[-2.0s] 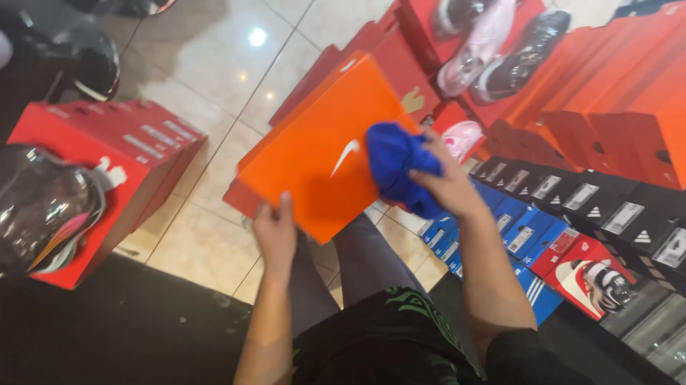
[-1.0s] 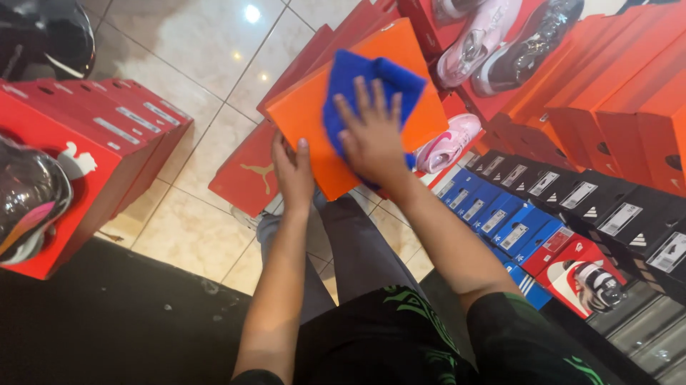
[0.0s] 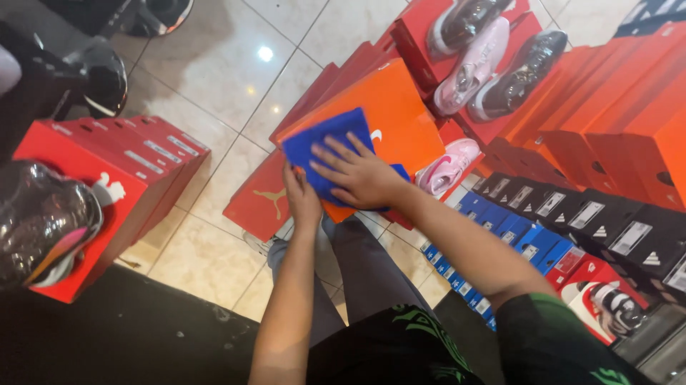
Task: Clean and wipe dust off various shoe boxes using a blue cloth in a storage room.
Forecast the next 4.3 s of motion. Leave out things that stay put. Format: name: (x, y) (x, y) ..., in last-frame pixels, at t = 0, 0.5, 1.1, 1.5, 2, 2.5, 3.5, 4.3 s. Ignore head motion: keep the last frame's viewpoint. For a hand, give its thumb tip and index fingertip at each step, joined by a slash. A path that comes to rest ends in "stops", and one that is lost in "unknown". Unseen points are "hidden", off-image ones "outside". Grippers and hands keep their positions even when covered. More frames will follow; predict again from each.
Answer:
blue cloth: (332, 155) (345, 158) (399, 103) (384, 110) (394, 122) (409, 130) (406, 137) (406, 104)
left hand: (301, 170)/(290, 156) (303, 171)/(290, 156) (310, 162)/(293, 153) (262, 171)/(284, 158) (272, 166)/(277, 153) (302, 137)/(273, 120) (288, 134)/(274, 116) (276, 148)/(279, 124)
right hand: (330, 192)/(312, 168) (347, 197)/(326, 179) (373, 119)/(380, 82) (352, 122)/(360, 87) (364, 144)/(366, 110) (377, 151)/(384, 118) (373, 163)/(381, 128) (374, 117)/(386, 79)

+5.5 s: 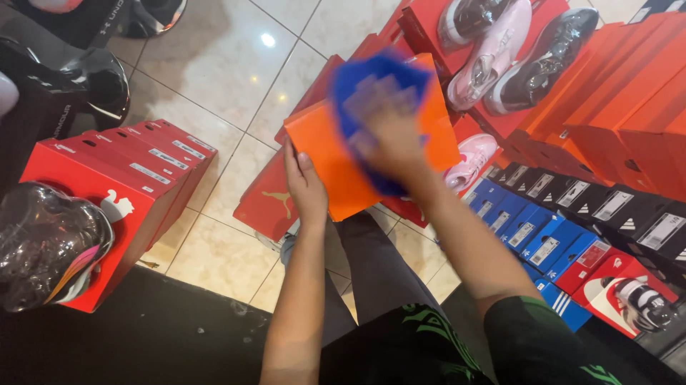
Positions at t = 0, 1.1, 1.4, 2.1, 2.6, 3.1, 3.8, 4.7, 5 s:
blue cloth: (379, 112) (411, 138) (346, 163) (338, 142) (338, 120) (332, 143) (315, 155) (385, 96) (324, 121)
left hand: (301, 156)/(286, 139) (304, 151)/(289, 136) (301, 149)/(277, 130) (302, 156)/(283, 132) (319, 160)/(284, 147) (320, 162)/(290, 149) (320, 167)/(291, 154) (323, 162)/(289, 153) (319, 172)/(286, 156)
right hand: (358, 138)/(347, 101) (384, 170)/(383, 134) (320, 199)/(316, 161) (320, 173)/(312, 137) (303, 143)/(302, 119) (281, 132)/(307, 125) (265, 155)/(284, 146) (350, 83)/(365, 79) (305, 149)/(296, 117)

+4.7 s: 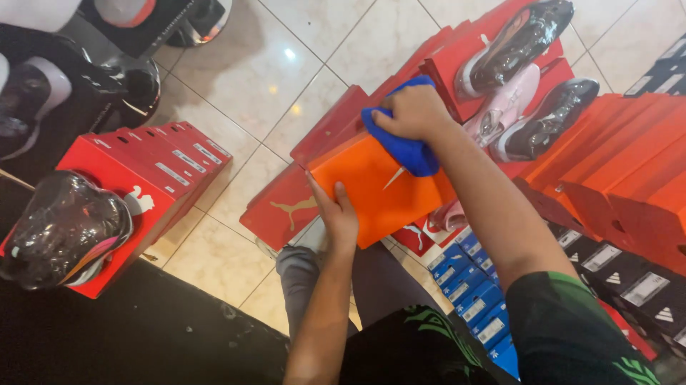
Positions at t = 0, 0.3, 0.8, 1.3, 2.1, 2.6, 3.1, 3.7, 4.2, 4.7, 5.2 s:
orange Nike shoe box: (379, 176) (387, 172) (385, 174) (385, 169) (382, 172) (391, 168) (395, 168) (386, 164) stops
blue cloth: (403, 134) (346, 149) (427, 149) (455, 179) (433, 150) (450, 187) (389, 234) (374, 237) (406, 213) (439, 195) (380, 233)
left hand: (338, 184)/(308, 172) (332, 192)/(305, 175) (336, 182)/(303, 172) (337, 182)/(304, 171) (340, 178)/(306, 169) (348, 174)/(314, 164) (348, 180)/(315, 168) (335, 182)/(304, 172) stops
right hand: (373, 118)/(387, 116) (325, 172)/(320, 142) (409, 114)/(419, 104) (436, 158)/(442, 141) (416, 119)/(420, 106) (448, 173)/(450, 166) (397, 208)/(408, 202) (367, 221)/(381, 213) (429, 193)/(447, 193) (459, 166)/(462, 161) (389, 206)/(399, 203)

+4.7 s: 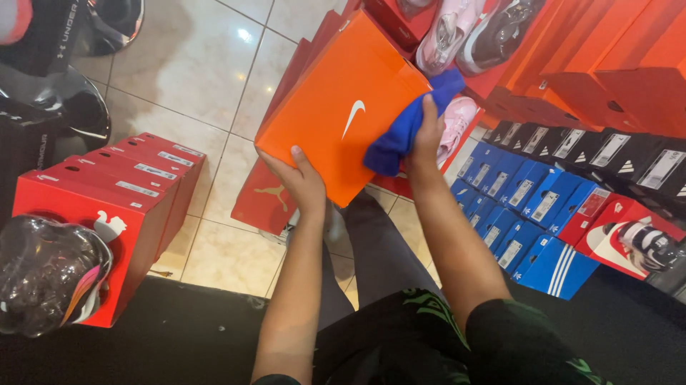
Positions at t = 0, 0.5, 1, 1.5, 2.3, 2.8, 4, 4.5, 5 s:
orange Nike shoe box: (345, 109) (347, 108) (340, 108) (340, 108) (344, 107) (356, 108) (384, 115) (386, 166) (374, 138)
blue cloth: (409, 128) (358, 187) (392, 125) (316, 147) (304, 172) (303, 76) (351, 181) (412, 262) (408, 227)
left hand: (299, 147)/(260, 146) (299, 147)/(260, 147) (296, 147)/(258, 146) (359, 189)/(337, 159) (316, 184)/(300, 182) (304, 74)/(305, 67) (358, 220)/(331, 176) (431, 282)/(432, 254) (437, 246)/(427, 224)
right hand: (422, 88)/(426, 82) (358, 155)/(371, 149) (357, 139)/(379, 102) (371, 119)/(356, 87) (335, 118)/(341, 76) (337, 119)/(343, 78) (461, 150)/(512, 111) (459, 179)/(466, 168) (454, 193)/(442, 180)

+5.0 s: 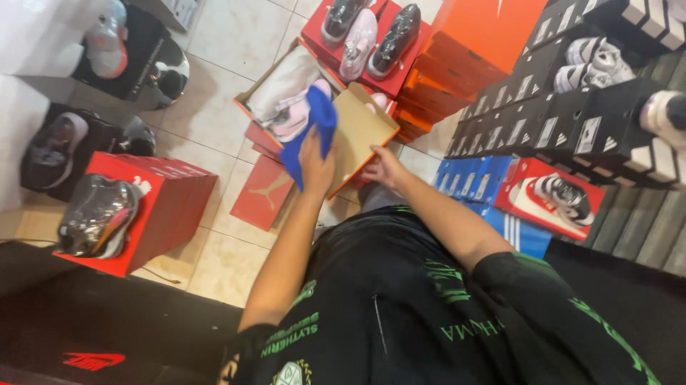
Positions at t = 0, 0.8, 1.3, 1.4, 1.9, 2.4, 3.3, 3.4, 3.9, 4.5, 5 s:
orange Nike shoe box: (311, 112) (316, 118) (318, 118) (322, 116) (323, 116) (319, 115) (320, 113) (322, 115) (326, 112) (297, 97) (303, 113)
blue cloth: (311, 130) (339, 115) (356, 111) (360, 113) (343, 113) (342, 113) (344, 133) (346, 117) (352, 111) (229, 149) (281, 161)
left hand: (334, 147)/(323, 129) (369, 116)/(361, 102) (376, 120)/(376, 107) (380, 121)/(379, 108) (364, 120)/(359, 103) (359, 124)/(358, 107) (360, 153)/(356, 131) (368, 132)/(362, 113) (363, 121)/(367, 109) (230, 148)/(221, 150) (283, 122)/(278, 135)
right hand: (368, 145)/(370, 148) (383, 144)/(378, 142) (384, 145)/(377, 141) (387, 143)/(380, 139) (387, 147)/(379, 140) (385, 151)/(375, 145) (384, 149)/(379, 141) (386, 149)/(381, 143) (390, 144)/(387, 138) (349, 88)/(352, 85) (339, 103)/(346, 99)

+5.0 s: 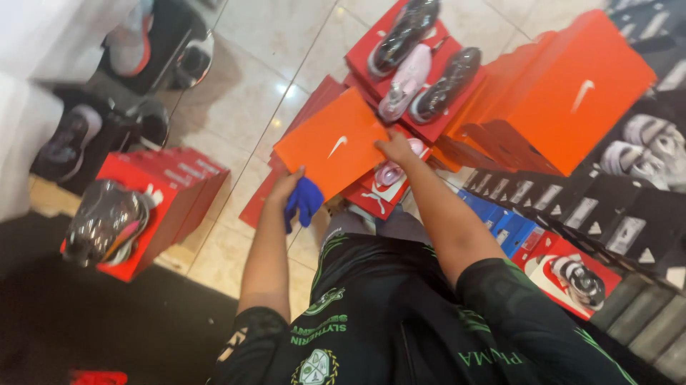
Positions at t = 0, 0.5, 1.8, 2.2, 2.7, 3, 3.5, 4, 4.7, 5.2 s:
orange Nike shoe box: (332, 144) (374, 164) (608, 88) (617, 105) (617, 105) (617, 105) (617, 105) (617, 105) hidden hidden
blue cloth: (303, 201) (328, 235) (585, 203) (494, 271) (446, 315) (334, 310) (340, 267) (326, 231) (318, 199) (316, 199)
small red Puma shoe box: (258, 203) (258, 203) (258, 203) (258, 203) (258, 203) (258, 203) (258, 203) (258, 203) (281, 202) (278, 207)
left hand: (312, 164)/(303, 169) (352, 190)/(336, 198) (636, 171)/(569, 151) (581, 265)/(561, 241) (480, 327)/(463, 300) (347, 317)/(326, 300) (332, 283)/(321, 259) (320, 247)/(315, 241) (274, 216)/(267, 225) (271, 221)/(263, 222)
right hand: (372, 142)/(380, 134) (437, 157)/(441, 140) (685, 53)/outside (677, 274)/(622, 264) (554, 326)/(509, 330) (354, 300)/(346, 292) (340, 269)/(333, 267) (316, 238)/(324, 219) (310, 201)/(320, 194) (307, 201)/(319, 194)

